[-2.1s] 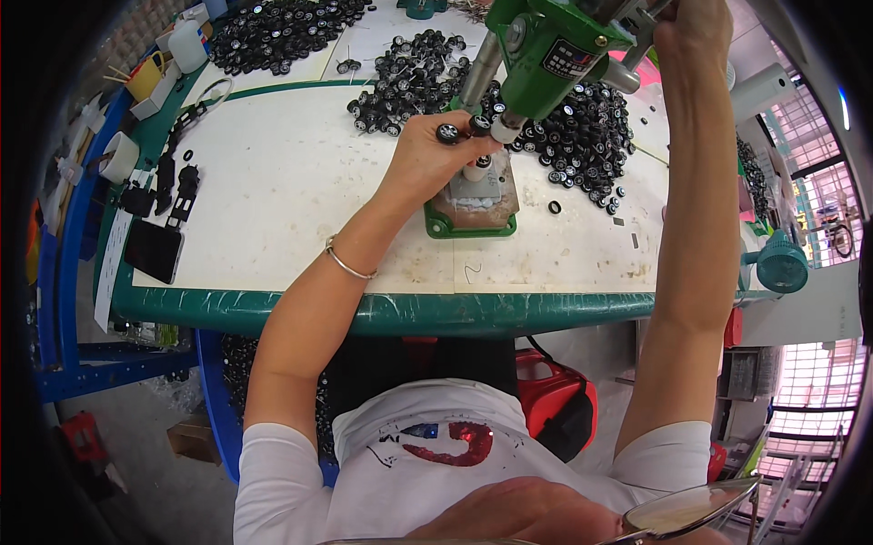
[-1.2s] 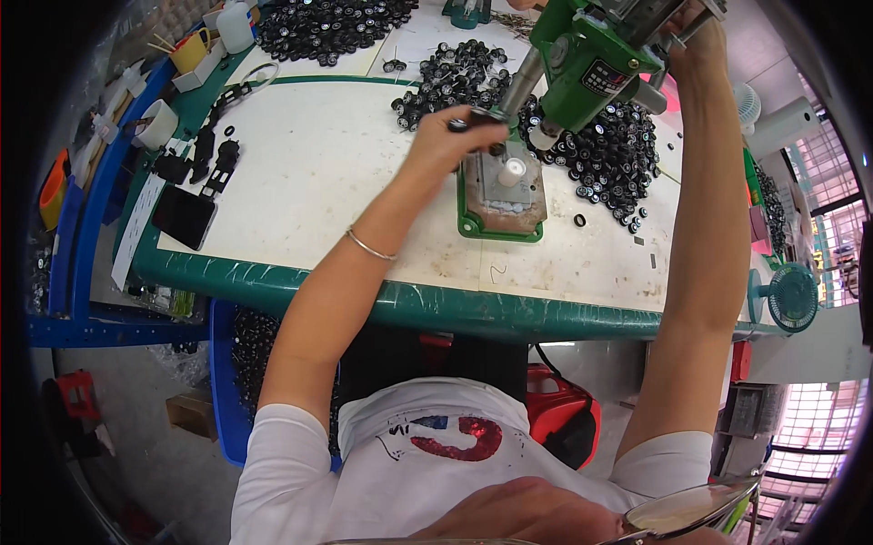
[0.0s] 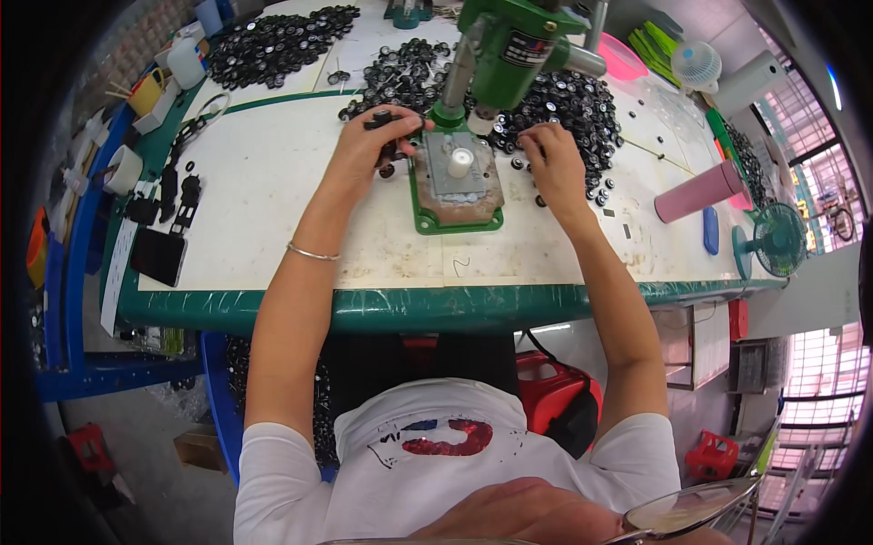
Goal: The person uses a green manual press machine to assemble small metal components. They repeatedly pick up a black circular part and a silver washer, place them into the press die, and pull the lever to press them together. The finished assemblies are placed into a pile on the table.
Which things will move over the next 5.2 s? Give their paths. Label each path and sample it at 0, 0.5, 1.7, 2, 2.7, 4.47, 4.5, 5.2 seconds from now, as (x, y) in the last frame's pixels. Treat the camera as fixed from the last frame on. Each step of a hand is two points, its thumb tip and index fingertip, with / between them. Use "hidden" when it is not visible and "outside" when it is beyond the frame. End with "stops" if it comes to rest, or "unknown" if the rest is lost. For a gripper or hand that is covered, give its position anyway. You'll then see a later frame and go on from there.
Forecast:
metal press lever: (597, 20) (597, 20) (603, 15) (609, 17) outside (597, 16) stops
bunch of black wheels on axles: (386, 136) (405, 140) (438, 131) (435, 134) (438, 130) (396, 146) (398, 146) (428, 148)
left hand: (417, 123)/(415, 119) (428, 144)/(434, 130) (477, 143)/(473, 136) (472, 147)/(469, 139) (473, 142)/(471, 129) (423, 121)/(428, 116) (424, 121)/(429, 116) (462, 148)/(459, 127)
right hand: (521, 141)/(523, 136) (460, 142)/(460, 139) outside outside outside (477, 153)/(469, 146) (476, 154)/(468, 147) (559, 103)/(545, 94)

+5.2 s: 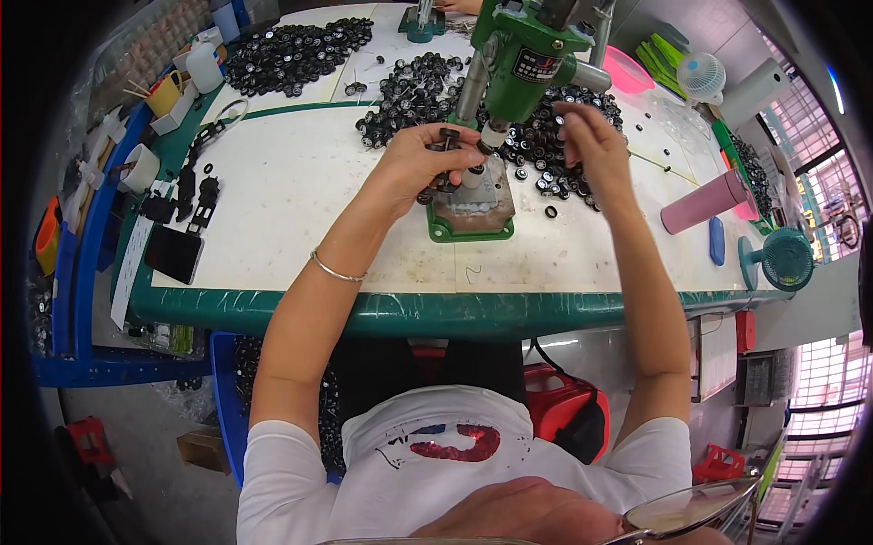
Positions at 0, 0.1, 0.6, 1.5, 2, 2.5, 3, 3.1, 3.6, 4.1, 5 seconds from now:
metal press lever: (603, 30) (603, 30) (616, 35) (609, 41) (626, 45) (647, 47) (603, 32) (602, 32) (610, 45) stops
bunch of black wheels on axles: (445, 158) (448, 155) (463, 140) (458, 142) (459, 141) (454, 145) (368, 185) (292, 254) hidden hidden hidden
left hand: (477, 159)/(474, 139) (482, 157)/(480, 138) (490, 155)/(489, 128) (489, 158)/(486, 134) (488, 159)/(485, 134) (487, 161)/(485, 141) (393, 186)/(395, 171) (314, 277)/(319, 254) (272, 322)/(270, 301) (391, 158)/(389, 148) (396, 189)/(401, 170)
right hand: (570, 117)/(556, 108) (598, 96)/(583, 90) outside outside outside/(696, 12) (720, 19)/(704, 50) outside outside (567, 163)/(568, 158) (541, 196)/(542, 189) (473, 168)/(473, 162)

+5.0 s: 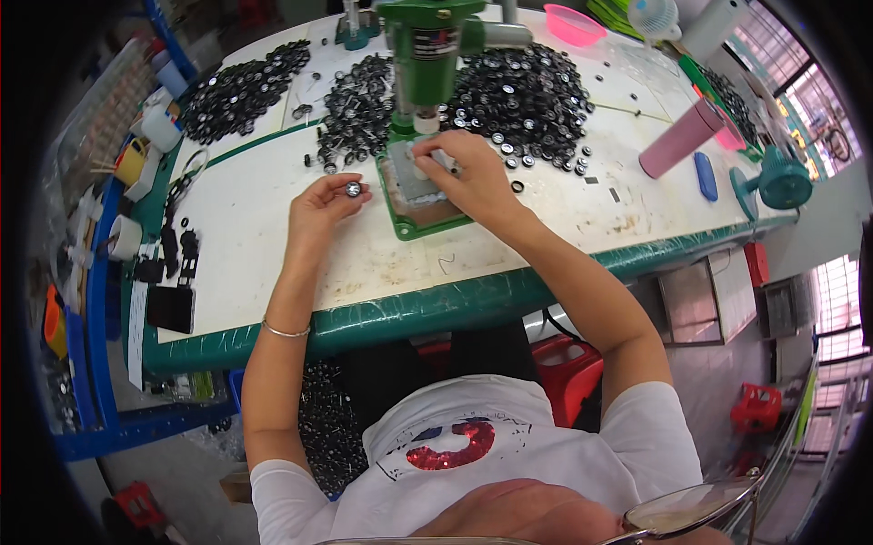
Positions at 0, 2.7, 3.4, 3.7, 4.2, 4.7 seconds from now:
metal press lever: (509, 11) outside stops
bunch of black wheels on axles: (353, 189) (416, 147) (321, 169) (321, 164) (339, 156) (343, 143)
black wheel with silver hub: hidden hidden hidden (501, 146) (502, 148) (425, 156)
left hand: (358, 197)/(359, 177) (431, 151)/(430, 134) (332, 168)/(326, 160) (347, 163)/(338, 161) (362, 158)/(360, 147) (368, 143)/(367, 129)

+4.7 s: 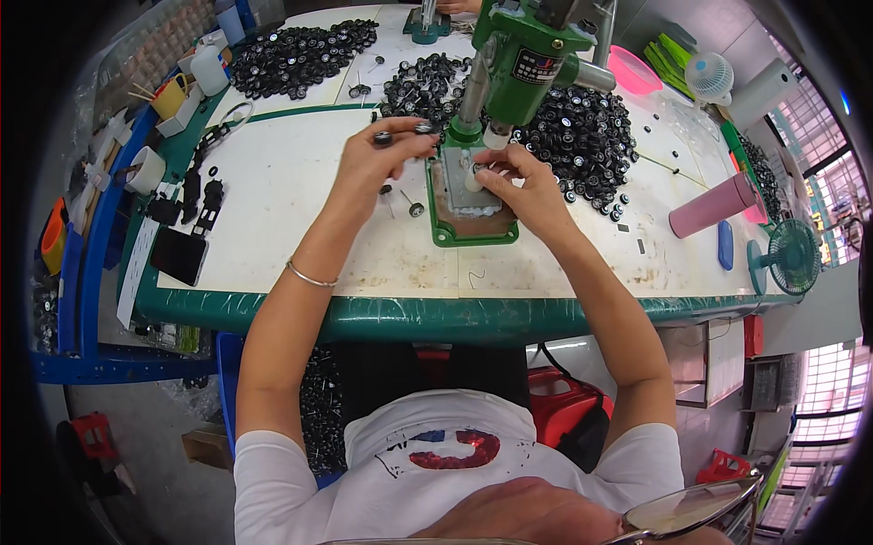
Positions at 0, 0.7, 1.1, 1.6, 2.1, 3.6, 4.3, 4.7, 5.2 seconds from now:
bunch of black wheels on axles: (398, 136) (456, 151) (454, 150) (453, 154) (450, 158) (368, 239) (423, 150) (450, 152) (455, 152)
black wheel with metal axle: (386, 189) hidden hidden hidden (400, 252) (400, 252) (450, 144) hidden hidden
left hand: (425, 143)/(425, 128) (491, 160)/(492, 153) (494, 159)/(494, 153) (489, 162)/(491, 156) (488, 161)/(486, 155) (384, 246)/(399, 233) (447, 155)/(448, 148) (477, 163)/(474, 152) (490, 161)/(489, 151)
right hand: (482, 178)/(479, 162) (604, 84)/(590, 74) outside unknown

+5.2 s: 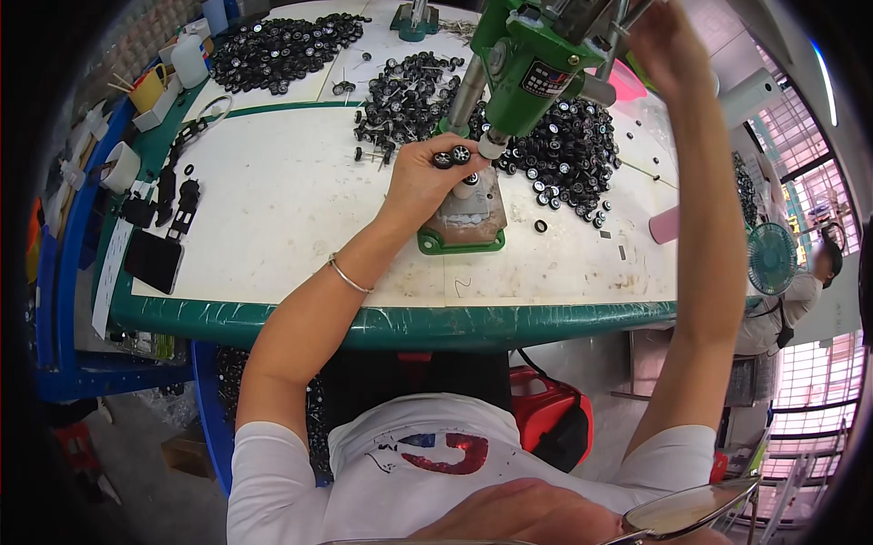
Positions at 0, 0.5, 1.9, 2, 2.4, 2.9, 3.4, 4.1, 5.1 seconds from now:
metal press lever: (615, 38) (640, 43) (624, 58) (624, 58) (624, 58) (624, 58) (624, 58) (624, 58) (645, 71)
bunch of black wheels on axles: (453, 157) (460, 159) (374, 194) (377, 198) (383, 198) (378, 159) (409, 157) (462, 146) (456, 153)
black wheel with metal axle: (397, 218) (397, 218) (397, 218) (396, 218) (381, 210) (362, 199) (392, 202) hidden hidden
left hand: (488, 168)/(487, 158) (491, 169)/(487, 156) (381, 215)/(391, 208) (380, 217)/(392, 208) (383, 214)/(396, 195) (399, 170)/(396, 167) (438, 166)/(432, 168) (490, 166)/(484, 158) (487, 167)/(481, 155)
right hand: outside outside (593, 143)/(588, 142) (570, 193)/(568, 181) (544, 194)/(545, 191) (482, 163)/(473, 157) (474, 168)/(469, 160) (600, 69)/(581, 61) unknown

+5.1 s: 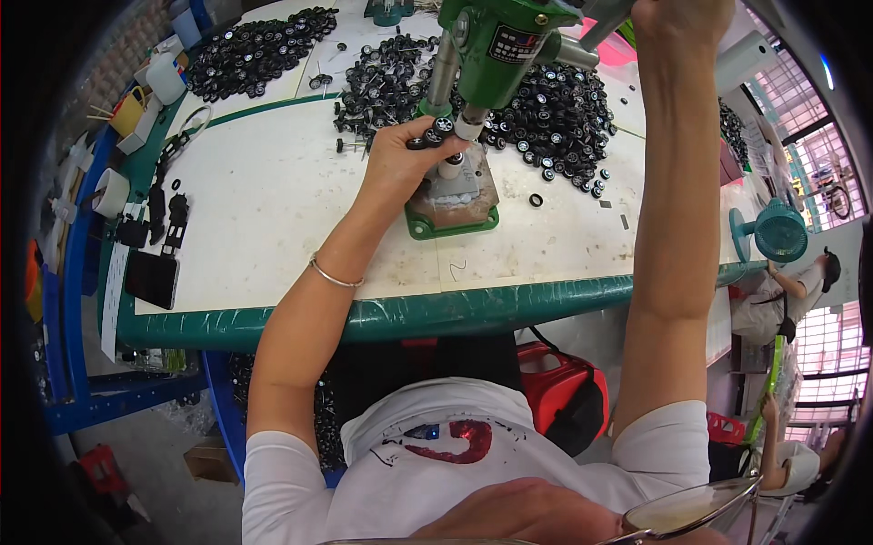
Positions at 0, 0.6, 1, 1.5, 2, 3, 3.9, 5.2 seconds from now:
metal press lever: (611, 19) (613, 6) outside (587, 9) (587, 9) (587, 9) (587, 9) (605, 10)
bunch of black wheels on axles: (431, 135) (438, 134) (341, 116) (348, 129) (347, 133) (344, 155) (408, 131) (431, 129)
black wheel with silver hub: hidden hidden hidden hidden (535, 157) hidden (454, 156) (454, 156)
left hand: (464, 145)/(457, 133) (466, 146)/(464, 134) (380, 116)/(368, 119) (357, 135)/(341, 131) (356, 136)/(348, 128) (356, 172)/(350, 162) (438, 139)/(433, 135) (465, 145)/(461, 132)

